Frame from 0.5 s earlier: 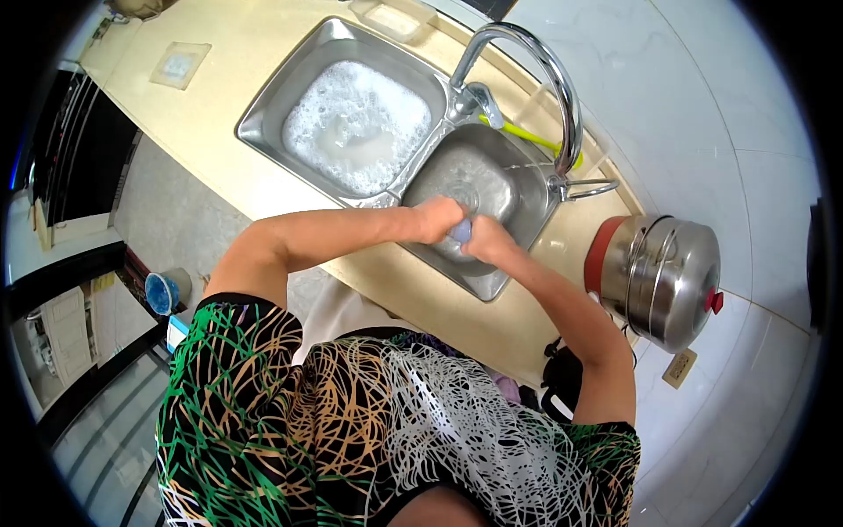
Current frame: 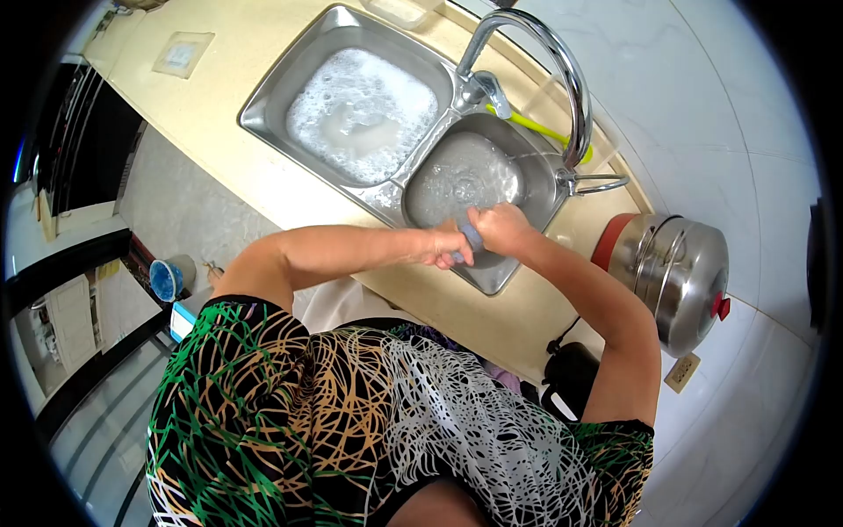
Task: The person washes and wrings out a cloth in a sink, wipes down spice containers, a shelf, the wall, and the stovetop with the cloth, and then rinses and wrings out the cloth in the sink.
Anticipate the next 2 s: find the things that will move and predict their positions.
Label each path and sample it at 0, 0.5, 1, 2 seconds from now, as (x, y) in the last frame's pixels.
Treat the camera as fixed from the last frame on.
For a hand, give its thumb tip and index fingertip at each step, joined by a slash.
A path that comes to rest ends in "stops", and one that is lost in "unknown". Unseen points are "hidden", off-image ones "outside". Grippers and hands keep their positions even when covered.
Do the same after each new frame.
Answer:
blue-gray cloth: (469, 238) (478, 239) (469, 233) (175, 115)
left hand: (470, 260)/(462, 251) (478, 264)/(480, 256) (472, 254)/(470, 248) (163, 125)/(168, 91)
right hand: (484, 229)/(482, 221) (485, 224)/(486, 219) (473, 220)/(473, 215) (186, 120)/(188, 106)

